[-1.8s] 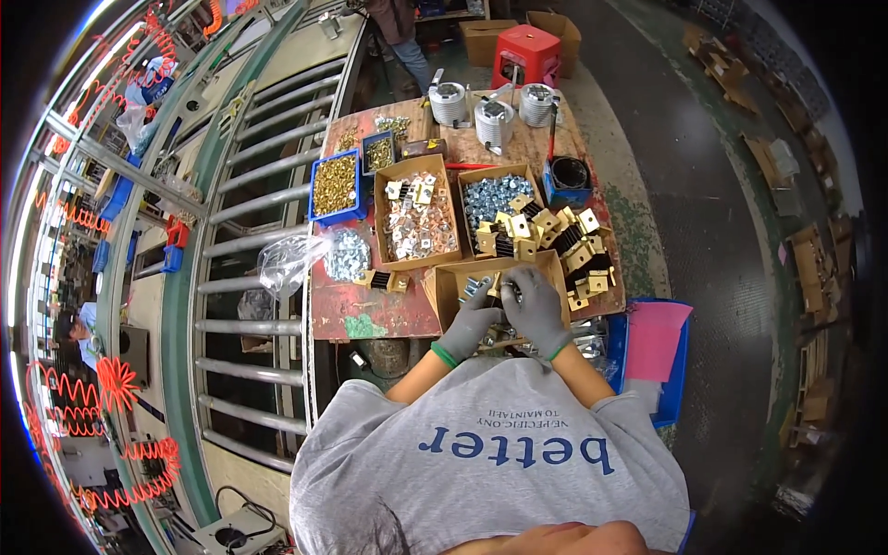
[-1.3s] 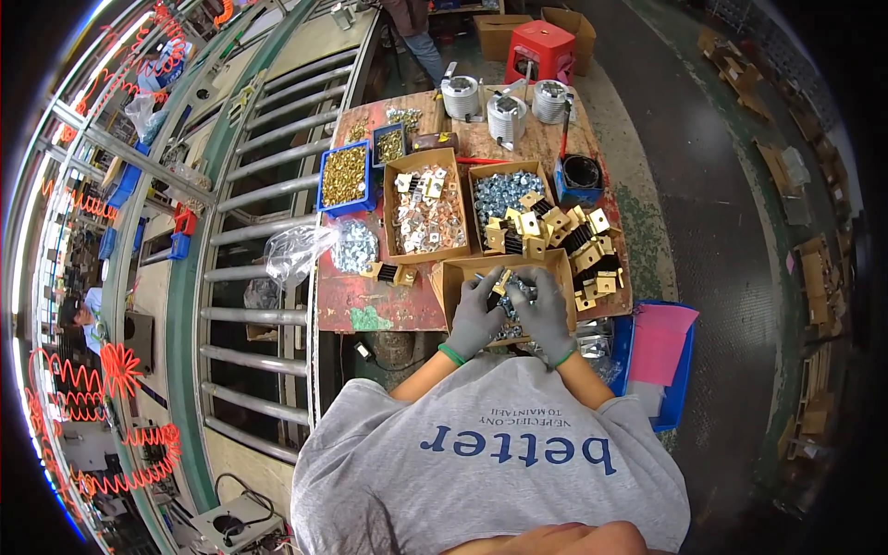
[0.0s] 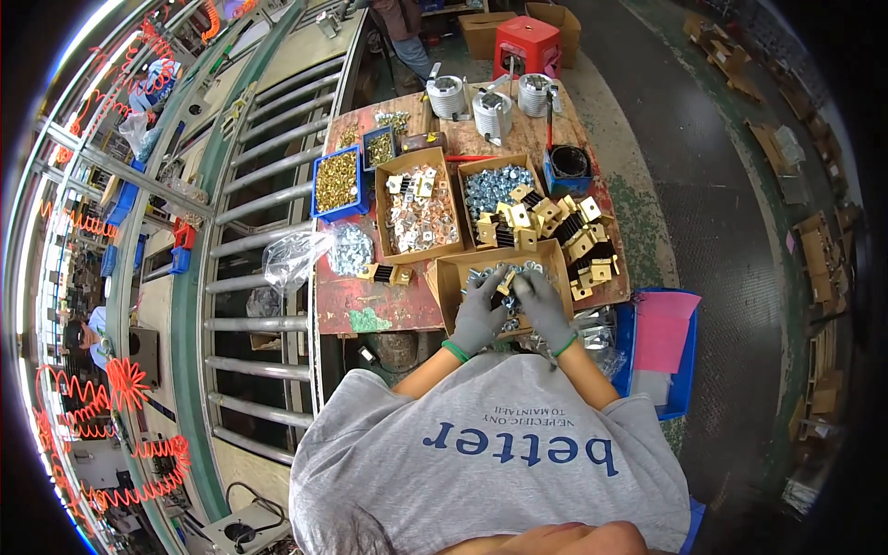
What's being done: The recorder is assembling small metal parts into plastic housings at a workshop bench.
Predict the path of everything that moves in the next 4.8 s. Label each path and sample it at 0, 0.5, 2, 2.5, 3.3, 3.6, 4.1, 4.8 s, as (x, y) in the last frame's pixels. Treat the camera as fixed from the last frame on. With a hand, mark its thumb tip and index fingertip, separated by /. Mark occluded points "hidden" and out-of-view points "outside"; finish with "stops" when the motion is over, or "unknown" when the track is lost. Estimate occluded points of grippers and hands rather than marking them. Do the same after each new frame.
brass shunt with black fins: (499, 294) (492, 292) (488, 293) (487, 294) (491, 306) (479, 285) stops
left hand: (501, 306)/(503, 265) (493, 307)/(492, 267) (487, 308)/(485, 268) (488, 307)/(485, 268) (496, 298)/(502, 297) (486, 279)/(485, 260) (490, 273)/(472, 244) (492, 272)/(475, 245)
right hand: (515, 283)/(520, 281) (516, 273)/(520, 269) (504, 284)/(501, 283) (505, 287)/(508, 276) (522, 277)/(530, 269) (490, 304)/(498, 305) (495, 305)/(501, 290) (502, 300)/(503, 290)

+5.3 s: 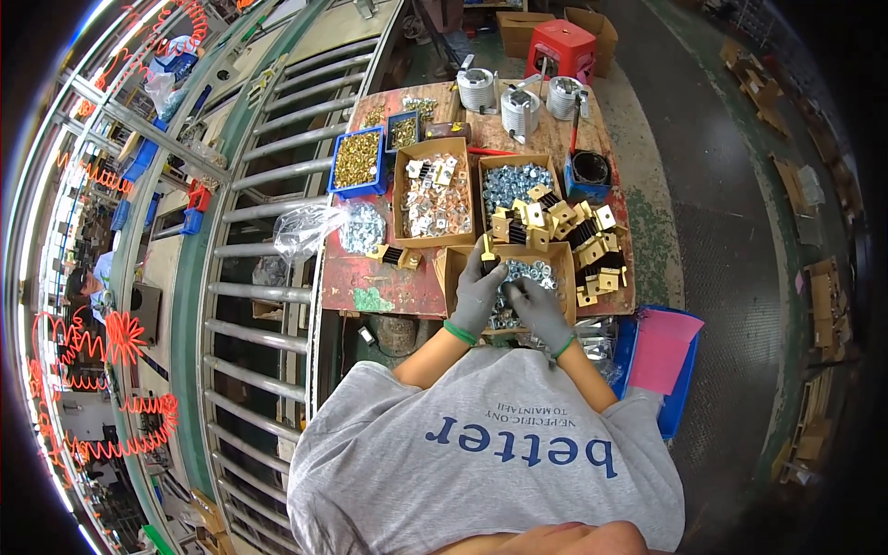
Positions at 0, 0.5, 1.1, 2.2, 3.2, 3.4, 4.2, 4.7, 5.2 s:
brass shunt with black fins: (493, 273) (492, 272) (495, 267) (539, 188) (524, 192) stops
brass shunt with black fins: (394, 255) (394, 255) (394, 255) (387, 254) (476, 267) (485, 280) stops
left hand: (503, 267)/(487, 237) (502, 268)/(488, 239) (500, 259)/(490, 235) (421, 262)/(414, 243) (490, 277)/(479, 241) (496, 290)/(487, 255) stops
right hand: (510, 293)/(514, 288) (509, 294)/(508, 285) (514, 285)/(515, 275) (552, 190)/(558, 202) (498, 259)/(499, 264) (503, 267)/(507, 272) (503, 276)/(511, 273) (514, 264)/(517, 265) (507, 276)/(514, 270)

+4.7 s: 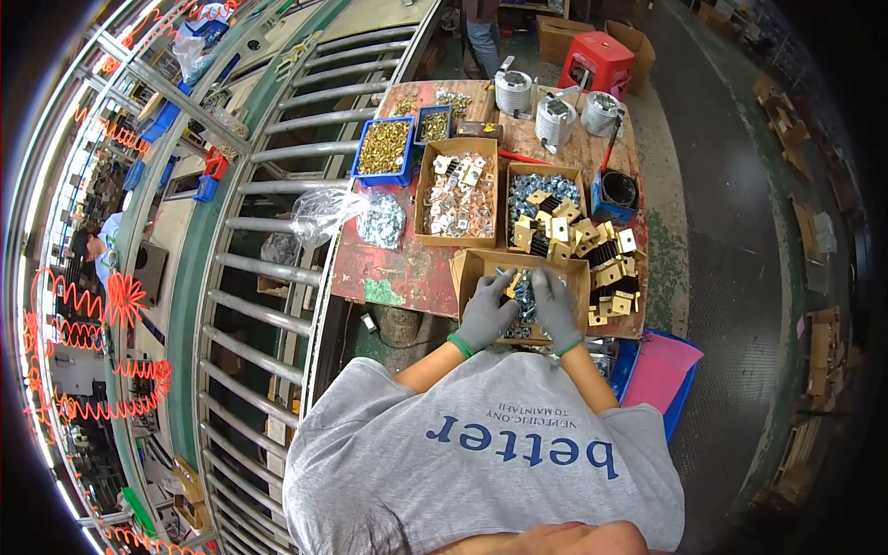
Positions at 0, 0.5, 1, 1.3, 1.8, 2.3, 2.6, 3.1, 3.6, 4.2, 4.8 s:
brass shunt with black fins: (506, 294) (505, 294) (505, 296) (507, 297) (507, 295) (508, 292) (507, 293) (505, 313) (502, 282) (504, 274) (504, 272)
left hand: (512, 303)/(508, 269) (509, 302)/(506, 269) (510, 306)/(507, 273) (511, 307)/(509, 275) (510, 303)/(509, 272) (512, 301)/(508, 269) (512, 301)/(508, 269) (513, 308)/(516, 280) (508, 281)/(500, 245) (509, 269)/(492, 228) (510, 267)/(494, 229)
right hand: (531, 276)/(533, 276) (523, 287)/(530, 281) (530, 284)/(535, 280) (526, 291)/(529, 281) (527, 288)/(526, 290) (522, 291)/(533, 276) (526, 292)/(531, 285) (532, 288)/(541, 282) (511, 303)/(518, 309) (516, 297)/(522, 294) (516, 301)/(520, 295)

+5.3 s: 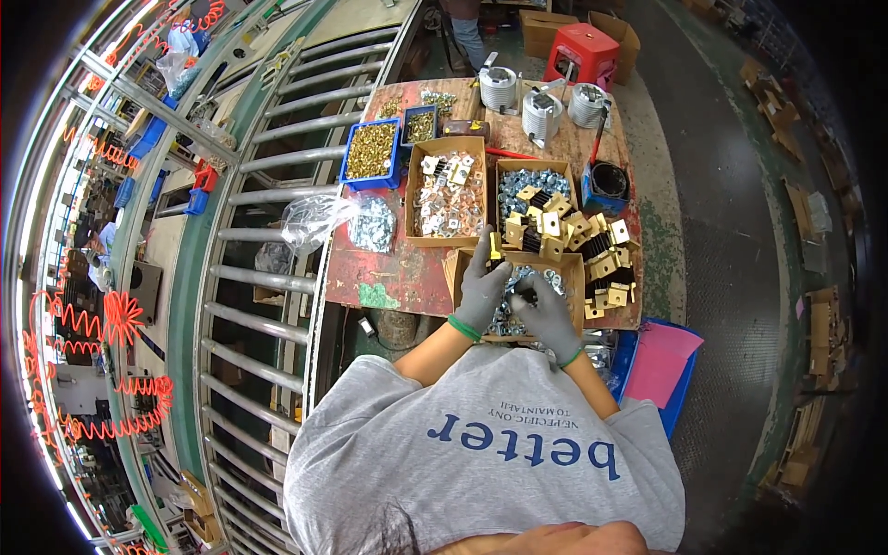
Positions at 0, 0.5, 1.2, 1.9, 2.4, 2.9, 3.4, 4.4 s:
brass shunt with black fins: (499, 271) (502, 273) (503, 273) (504, 271) (502, 271) (550, 244) (553, 217) (550, 212)
left hand: (507, 267)/(490, 231) (510, 271)/(492, 233) (511, 267)/(493, 229) (509, 265)/(490, 234) (498, 260)/(497, 244) (489, 237)/(485, 225) (461, 196)/(449, 175) (439, 177)/(447, 159)
right hand: (516, 296)/(519, 289) (511, 299)/(516, 297) (514, 301)/(517, 296) (522, 301)/(523, 289) (536, 284)/(545, 276) (548, 232)/(553, 235) (559, 196)/(565, 201) (574, 286)/(572, 284)

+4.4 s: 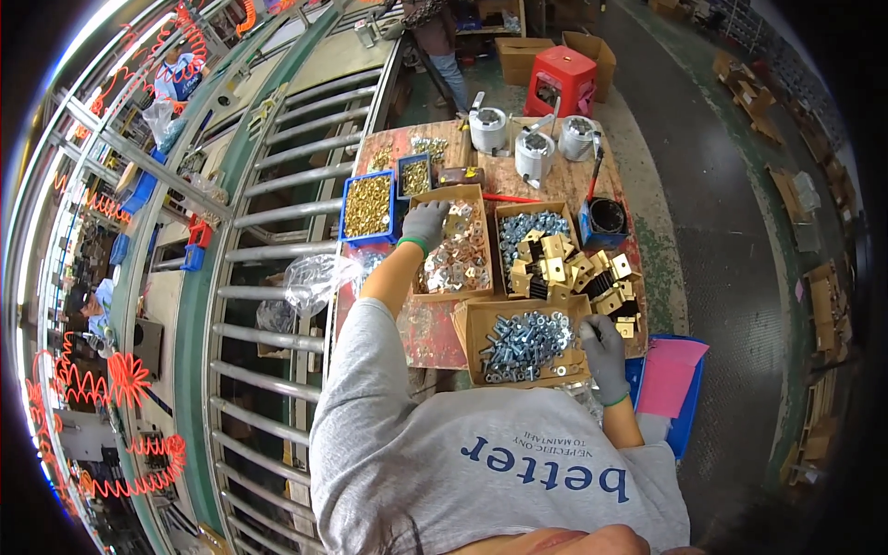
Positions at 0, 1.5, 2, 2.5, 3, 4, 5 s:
brass shunt with black fins: (438, 212) (522, 343) (515, 346) (518, 344) (516, 346) (516, 341) (509, 337)
left hand: (437, 227)/(443, 209) (524, 349)/(522, 310) (519, 351)/(516, 311) (522, 350)/(518, 310) (525, 350)/(520, 311) (526, 348)/(521, 310) (516, 329)/(504, 303)
right hand: (582, 327)/(580, 325) (535, 325)/(533, 327) (533, 332)/(535, 326) (541, 326)/(539, 332) (537, 329)/(540, 325) (534, 330)/(533, 324) (534, 330)/(537, 338)

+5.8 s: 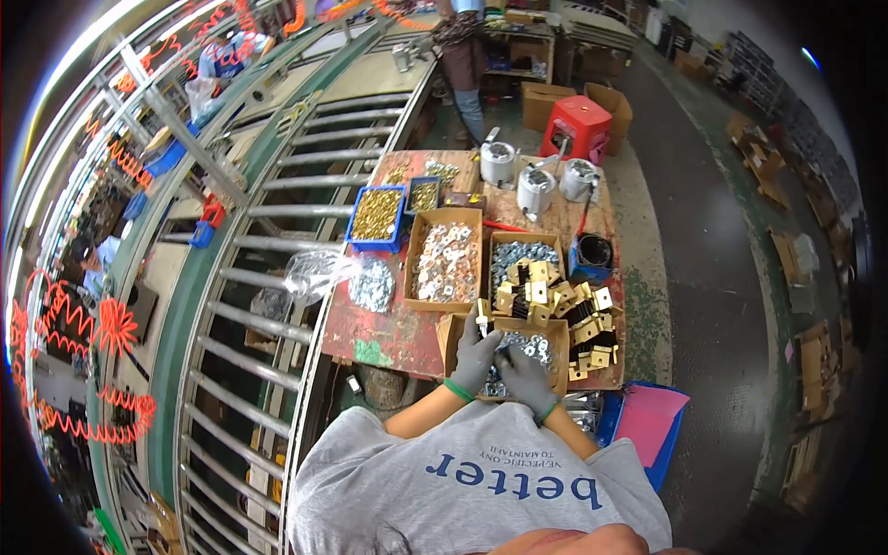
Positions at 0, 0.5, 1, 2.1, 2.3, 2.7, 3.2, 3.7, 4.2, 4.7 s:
brass shunt with black fins: (488, 336) (492, 334) (495, 335) (501, 335) (499, 334) (502, 332) (497, 335) (506, 323) (540, 267) hidden
left hand: (496, 332)/(480, 304) (502, 333)/(486, 304) (506, 333)/(489, 304) (509, 330)/(492, 302) (507, 330)/(490, 303) (509, 329)/(493, 301) (496, 324)/(496, 312) (493, 321)/(498, 309) (401, 277)/(398, 266) (408, 272)/(413, 266)
right hand: (498, 360)/(500, 356) (501, 360)/(505, 350) (501, 360)/(509, 354) (506, 363)/(507, 353) (512, 353)/(513, 347) (512, 358)/(511, 352) (523, 348)/(529, 343) (520, 339)/(518, 341) (538, 261)/(543, 259) (583, 308)/(583, 305)

